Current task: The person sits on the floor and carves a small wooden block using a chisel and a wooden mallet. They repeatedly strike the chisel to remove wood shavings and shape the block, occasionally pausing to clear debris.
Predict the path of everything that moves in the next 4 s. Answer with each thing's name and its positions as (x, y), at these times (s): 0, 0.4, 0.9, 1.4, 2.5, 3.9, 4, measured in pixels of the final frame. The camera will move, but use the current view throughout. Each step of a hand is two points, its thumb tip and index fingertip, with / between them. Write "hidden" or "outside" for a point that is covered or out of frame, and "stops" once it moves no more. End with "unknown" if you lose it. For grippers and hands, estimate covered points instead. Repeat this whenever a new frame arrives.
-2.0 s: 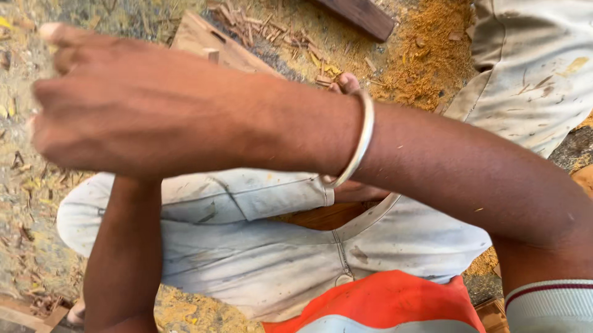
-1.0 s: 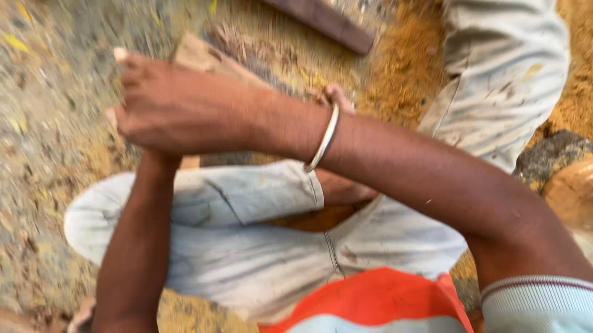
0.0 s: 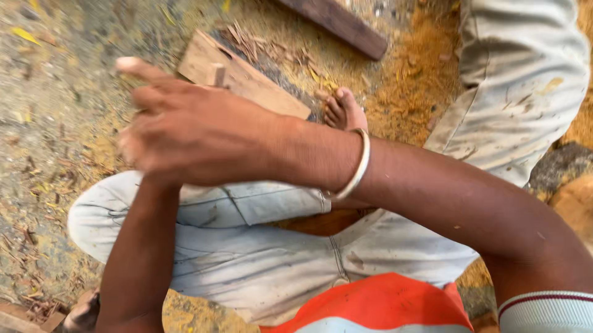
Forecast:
left hand: (206, 102)/(199, 77) (204, 115)/(193, 92) (206, 98)/(194, 72) (210, 101)/(203, 86) (217, 108)/(215, 82) (215, 102)/(212, 70) (217, 99)/(212, 66)
right hand: (156, 141)/(158, 135) (153, 150)/(158, 140) (164, 134)/(165, 132) (167, 142)/(168, 134) (163, 144)/(162, 129) (153, 154)/(158, 132) (154, 148)/(157, 128)

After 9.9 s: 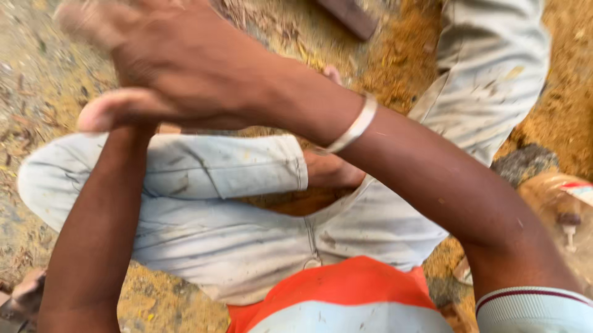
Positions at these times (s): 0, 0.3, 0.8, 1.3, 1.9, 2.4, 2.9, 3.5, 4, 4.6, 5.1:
chisel with green and red handle: hidden (14, 21) outside outside (66, 93) (42, 79) (142, 54) (164, 78) (160, 80) (158, 82) (183, 66)
left hand: (143, 49)/(155, 25) outside outside outside outside outside (99, 78)/(85, 107) (94, 67)/(98, 72) (77, 62)/(108, 69) (68, 84)/(95, 87) (69, 48)/(98, 50)
right hand: (106, 113)/(93, 22) (258, 50)/(265, 17) (235, 129)/(207, 103) (252, 96)/(231, 82) (234, 39)/(215, 57) (218, 110)/(217, 117) outside/(269, 9) (326, 67)/(319, 73) (326, 81)/(319, 86) (326, 76)/(322, 78) (330, 76)/(320, 79)

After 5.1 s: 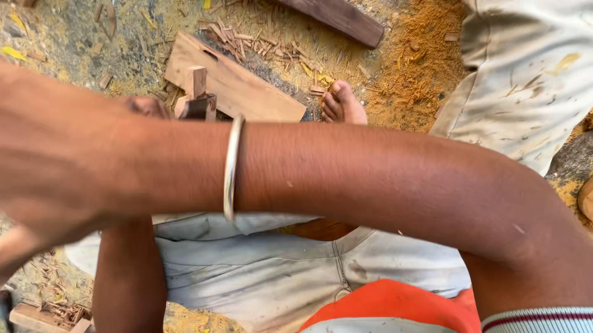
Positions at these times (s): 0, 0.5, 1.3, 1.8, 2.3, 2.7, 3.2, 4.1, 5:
chisel with green and red handle: (187, 110) (199, 107) (198, 104) (198, 100) (195, 104) (203, 102) hidden hidden hidden
left hand: (77, 124)/(106, 115) (92, 135)/(116, 126) (90, 116)/(114, 110) (88, 117)/(109, 112) (90, 118)/(110, 115) (103, 109)/(121, 108) (105, 115)/(120, 116) (112, 99)/(124, 103) (144, 104)/(151, 110)
right hand: (343, 80)/(334, 82) (343, 80)/(330, 83) (346, 81)/(336, 85) (346, 82)/(340, 84) (352, 83)/(339, 86) (346, 82)/(338, 95) (342, 72)/(329, 91) unknown

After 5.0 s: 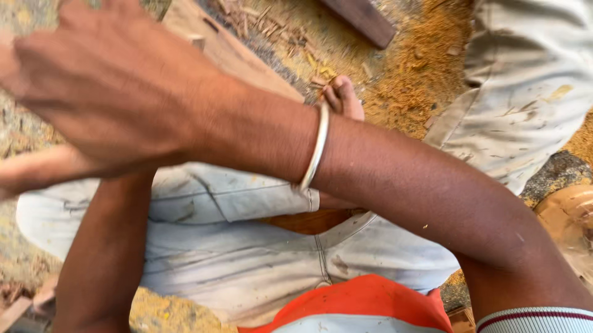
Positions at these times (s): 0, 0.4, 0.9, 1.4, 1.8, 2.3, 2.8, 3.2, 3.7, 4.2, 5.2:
chisel with green and red handle: hidden hidden hidden hidden hidden hidden hidden outside outside (51, 67) outside
small wooden block with tenon: (196, 43) (196, 43) (196, 43) (196, 43) (196, 43) (196, 43) (196, 43) (196, 43) (196, 43) (196, 43) (183, 99)
left hand: (134, 70)/(142, 78) (122, 76)/(129, 86) (119, 71)/(124, 82) (128, 64)/(130, 77) (137, 72)/(137, 86) (152, 69)/(150, 84) (148, 68)/(144, 85) outside outside outside (194, 117)/(148, 69)

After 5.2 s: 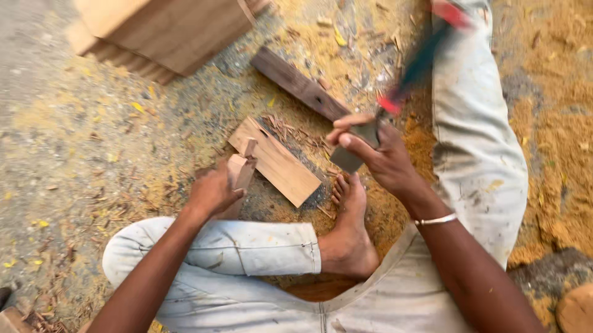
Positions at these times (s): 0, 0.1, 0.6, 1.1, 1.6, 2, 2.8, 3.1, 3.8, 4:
chisel with green and red handle: (389, 104) (398, 124) (347, 164) (340, 154) (341, 154) (340, 127) (347, 120) (348, 116) (332, 89) (310, 96)
small wooden block with tenon: (236, 180) (230, 186) (242, 185) (242, 186) (242, 186) (242, 186) (242, 186) (241, 181) (244, 170) (241, 169)
left hand: (241, 193)/(219, 160) (238, 192)/(229, 170) (256, 187)/(233, 165) (222, 161)/(221, 155) (228, 169)/(223, 170) (245, 175)/(238, 153) (244, 173)/(228, 149) (258, 203)/(221, 169) (253, 201)/(221, 152) (249, 201)/(222, 147)
right hand: (344, 138)/(338, 128) (341, 139)/(339, 135) (314, 164)/(307, 151) (301, 169)/(307, 172) (302, 173)/(309, 177) (303, 148)/(311, 155) (319, 140)/(329, 148) (320, 137)/(325, 139) (334, 130)/(347, 131) (339, 126)/(347, 125)

